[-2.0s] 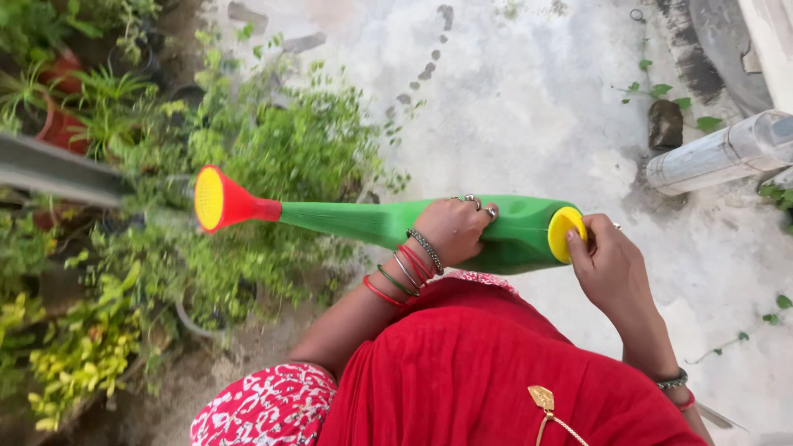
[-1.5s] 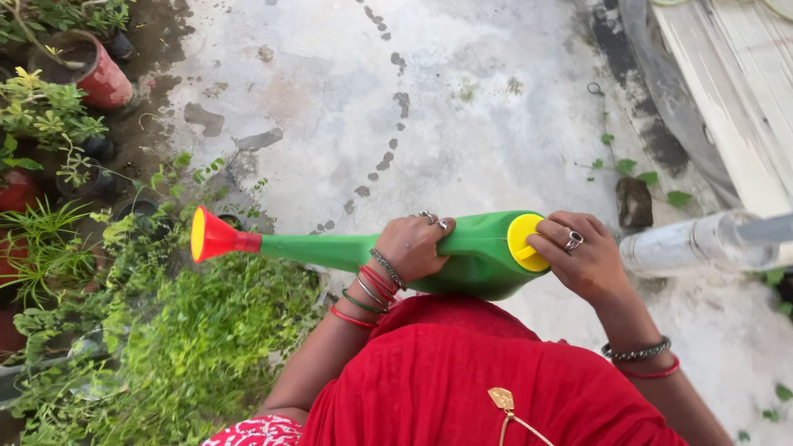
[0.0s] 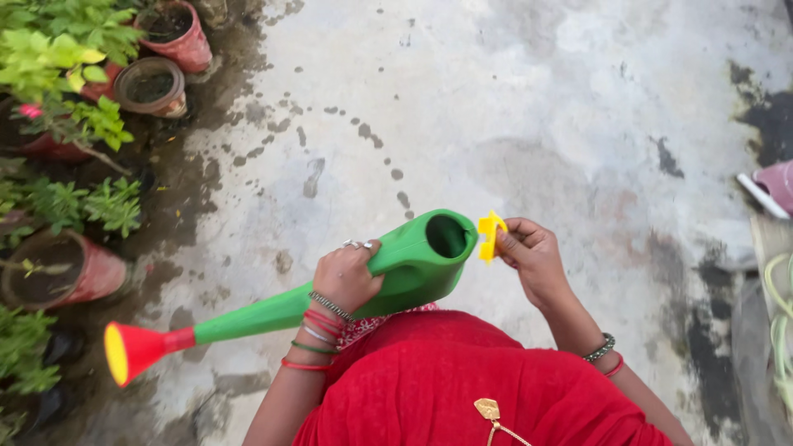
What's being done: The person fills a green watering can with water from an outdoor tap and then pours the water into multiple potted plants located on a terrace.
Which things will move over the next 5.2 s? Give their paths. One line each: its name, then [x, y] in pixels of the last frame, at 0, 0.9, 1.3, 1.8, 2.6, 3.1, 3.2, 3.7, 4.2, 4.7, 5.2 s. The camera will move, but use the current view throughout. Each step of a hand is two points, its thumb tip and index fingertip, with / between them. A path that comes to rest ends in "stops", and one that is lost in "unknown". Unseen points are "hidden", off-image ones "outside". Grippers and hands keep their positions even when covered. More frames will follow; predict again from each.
green watering can: [353, 291] outside outside outside outside outside outside outside outside outside outside
yellow watering can cap: [491, 235] outside outside outside outside outside outside outside outside outside outside
left hand: [381, 268]/[378, 245] outside outside outside outside outside outside outside outside outside outside
right hand: [502, 233]/[496, 233] outside outside outside outside outside outside outside outside outside outside

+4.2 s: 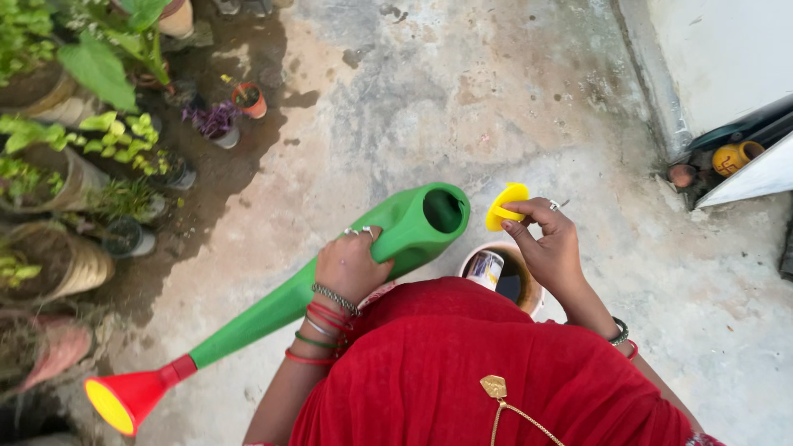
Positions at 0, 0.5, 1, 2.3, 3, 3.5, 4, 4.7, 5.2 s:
green watering can: [347, 264] [411, 16] outside outside outside outside outside outside outside
yellow watering can cap: [507, 207] outside outside outside outside outside outside outside outside
left hand: [388, 256]/[378, 242] [452, 12]/[448, 1] outside outside outside outside outside outside outside
right hand: [505, 224]/[507, 209] outside outside outside outside outside outside outside outside

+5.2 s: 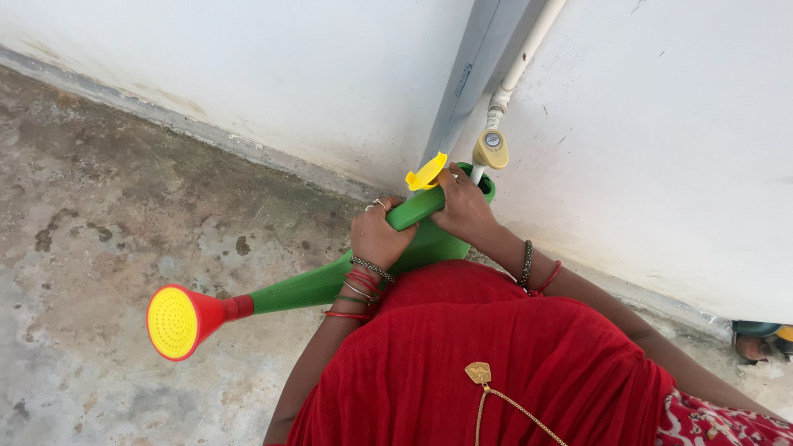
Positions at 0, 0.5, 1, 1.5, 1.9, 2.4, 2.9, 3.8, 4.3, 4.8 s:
yellow watering can cap: [426, 171] [481, 136] [461, 110] [455, 119] [454, 119] [453, 120] [452, 122] stops
right hand: [432, 206]/[434, 181] [475, 156]/[475, 153] [451, 135]/[464, 119] [453, 138]/[460, 128] [455, 136]/[461, 128] [455, 137]/[460, 130] [455, 139]/[459, 129] [455, 141]/[458, 131] [462, 142]/[457, 136] [461, 143]/[457, 137]

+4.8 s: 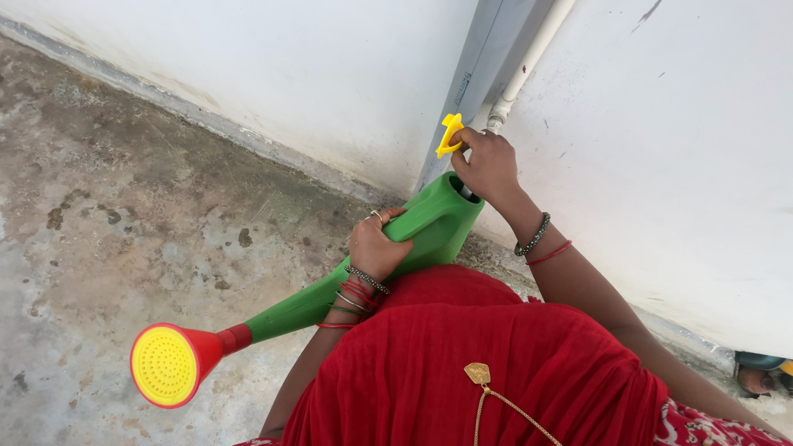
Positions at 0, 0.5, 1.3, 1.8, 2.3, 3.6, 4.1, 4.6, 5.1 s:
green watering can: [379, 259] [381, 259] [380, 258] [379, 256] [381, 255] [375, 248] [368, 241] [365, 237] [376, 251]
left hand: [409, 238]/[403, 212] [410, 238]/[406, 212] [408, 237]/[405, 210] [408, 234]/[404, 207] [409, 232]/[405, 205] [411, 229]/[406, 203] [405, 225]/[402, 196] [398, 223]/[401, 192] [407, 233]/[408, 202]

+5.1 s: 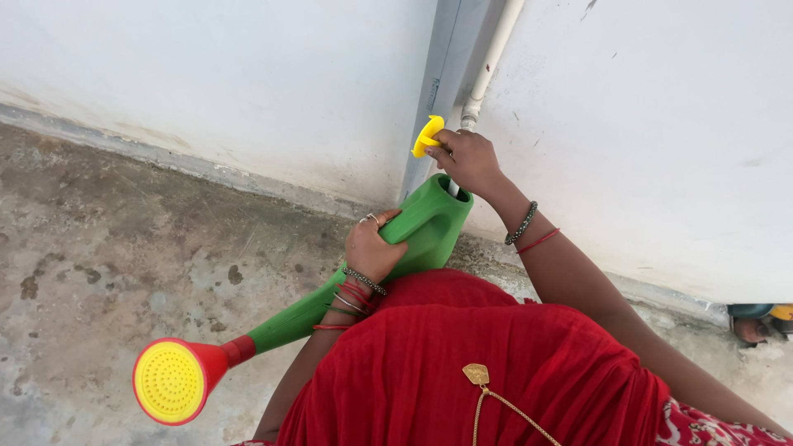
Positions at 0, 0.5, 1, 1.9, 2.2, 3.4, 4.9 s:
green watering can: [374, 264] [382, 277] [394, 283] [372, 268] [371, 264] stops
left hand: [403, 241]/[398, 211] [409, 249]/[399, 218] [418, 253]/[405, 224] [400, 242]/[391, 212] stops

